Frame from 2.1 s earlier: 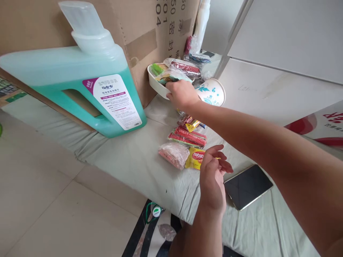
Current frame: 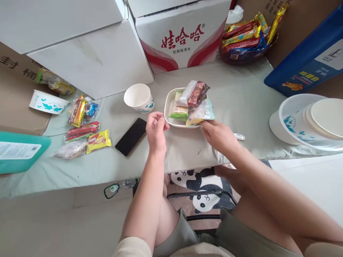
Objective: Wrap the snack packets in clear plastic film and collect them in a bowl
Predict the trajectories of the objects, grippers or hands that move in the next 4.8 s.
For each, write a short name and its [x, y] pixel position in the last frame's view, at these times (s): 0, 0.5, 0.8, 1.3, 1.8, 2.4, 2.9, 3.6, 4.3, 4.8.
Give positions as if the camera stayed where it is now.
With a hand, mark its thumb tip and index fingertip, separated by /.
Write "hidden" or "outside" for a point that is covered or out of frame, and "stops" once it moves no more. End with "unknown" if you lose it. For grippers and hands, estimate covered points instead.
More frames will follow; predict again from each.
white plastic bowl: [182, 111] [192, 103] stops
yellow and teal snack packets: [201, 114] [202, 114] [214, 107] [197, 125] [176, 129] [180, 132] [178, 131] [177, 139] [189, 153] [186, 139]
clear plastic film: [202, 111] [203, 112] [213, 105] [190, 127] [179, 130] [183, 134] [180, 132] [176, 138] [199, 146] [187, 132]
white utility knife: [240, 136] [240, 136] [240, 136] [240, 136] [220, 132] [201, 145] [194, 148] [217, 130] [224, 133] [224, 133]
wrapped green snack packets: [180, 108] [187, 102] stops
wrapped red and silver snack packets: [193, 94] [198, 87] stops
left hand: [163, 116]/[161, 117] [195, 128]/[192, 120] [204, 126]/[197, 116] [161, 117]/[183, 116] [181, 132]/[172, 122] [186, 138]/[174, 119] [181, 135]/[174, 124] [160, 129]/[175, 128] [190, 142]/[193, 137] [180, 130]/[180, 128]
right hand: [206, 129]/[198, 126] [206, 122]/[205, 109] [224, 116]/[220, 110] [212, 137]/[206, 136] [216, 133]/[214, 125] [194, 144]/[196, 143] [187, 146]/[191, 153] [212, 134]/[212, 128] [210, 130]/[213, 135] [201, 146]/[199, 146]

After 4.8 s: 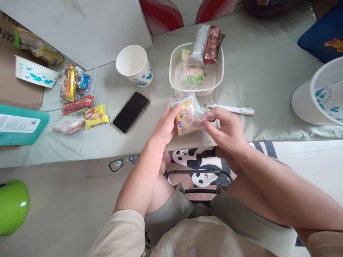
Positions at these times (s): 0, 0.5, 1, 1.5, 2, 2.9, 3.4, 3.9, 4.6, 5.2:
yellow and teal snack packets: [187, 116] [176, 114] [180, 120] [176, 122] [179, 122] [177, 124] [177, 124] [180, 126] [184, 126] [184, 126]
clear plastic film: [189, 106] [180, 119] [183, 116] [194, 125] [186, 131] [181, 137] [178, 130] [171, 130] [171, 129] [173, 137]
left hand: [180, 103]/[181, 103] [168, 101]/[168, 102] [184, 113]/[176, 107] [170, 115]/[160, 105] [176, 126]/[172, 122] [154, 123]/[152, 124] [148, 122]/[149, 124] [153, 112]/[152, 117] [137, 107]/[137, 114] [159, 151]/[165, 154]

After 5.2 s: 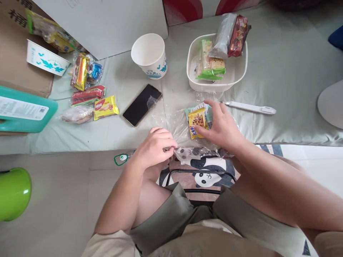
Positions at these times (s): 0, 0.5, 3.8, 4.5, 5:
yellow and teal snack packets: [198, 121] [202, 118] [189, 136] [216, 109] [226, 57]
clear plastic film: [185, 132] [181, 137] [181, 137] [190, 133] [190, 127]
wrapped green snack packets: [210, 63] [210, 63] hidden [113, 74] [113, 74]
wrapped red and silver snack packets: [232, 36] [232, 36] hidden [126, 64] [126, 64]
left hand: [171, 145]/[177, 149] [167, 118]/[165, 121] unknown
right hand: [196, 126]/[202, 103] [200, 124]/[206, 100] [192, 143]/[190, 119] [218, 107]/[219, 91] [250, 52]/[258, 44]

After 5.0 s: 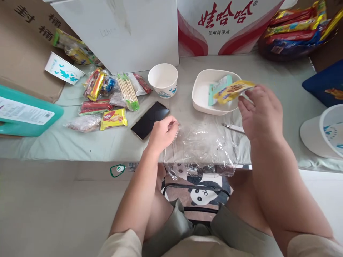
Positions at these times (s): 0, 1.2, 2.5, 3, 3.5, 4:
yellow and teal snack packets: [229, 91] [223, 96] stops
clear plastic film: [199, 146] [203, 149] [197, 129] [201, 131] [199, 132] [203, 144]
left hand: [177, 124]/[177, 129] [183, 157]/[186, 124] [154, 102]/[168, 113] [155, 108]/[157, 114] [166, 119]/[158, 120] [169, 124]/[158, 127]
right hand: [249, 92]/[254, 86] [229, 126]/[229, 128] [225, 125]/[223, 127] [239, 124]/[236, 119] [236, 128]/[234, 127] [240, 132]/[250, 122]

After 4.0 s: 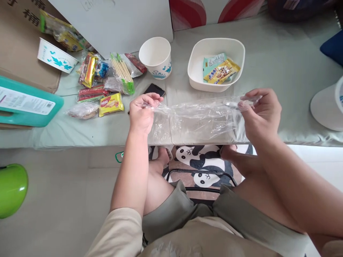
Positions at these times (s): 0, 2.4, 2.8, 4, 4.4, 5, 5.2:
clear plastic film: [196, 120] [205, 118] [205, 116] [191, 132] [185, 123] [221, 120] [214, 124]
left hand: [161, 103]/[151, 108] [136, 91]/[147, 95] [120, 106]/[132, 94] [164, 131]/[169, 104] [143, 98]/[141, 94] [191, 131]/[200, 110] [199, 120]/[195, 115]
right hand: [237, 106]/[248, 94] [263, 107]/[265, 92] [337, 112]/[280, 110] [208, 131]/[211, 92] [192, 133]/[200, 130] [209, 106]/[219, 110] [205, 113]/[217, 114]

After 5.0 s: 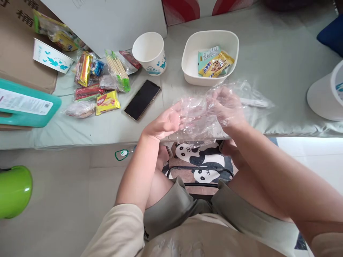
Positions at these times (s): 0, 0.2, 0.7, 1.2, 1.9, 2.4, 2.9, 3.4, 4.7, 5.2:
clear plastic film: [214, 113] [208, 117] [203, 130] [203, 128] [190, 113] [193, 114] [195, 116] [197, 126] [192, 92] [150, 58]
left hand: [182, 123]/[194, 104] [193, 114]/[189, 110] [182, 111]/[173, 114] [183, 107]/[180, 94] [172, 103]/[163, 83] [182, 107]/[182, 103] [174, 107]/[173, 107] [180, 125]/[189, 115] [171, 106]/[173, 100] [152, 104]/[153, 99]
right hand: [202, 99]/[213, 103] [198, 106]/[211, 107] [203, 108]/[210, 110] [207, 103]/[209, 108] [198, 113]/[199, 102] [194, 114]/[201, 115] [208, 104]/[208, 107] [201, 113]/[205, 104] [190, 92]/[199, 93] [147, 63]/[151, 54]

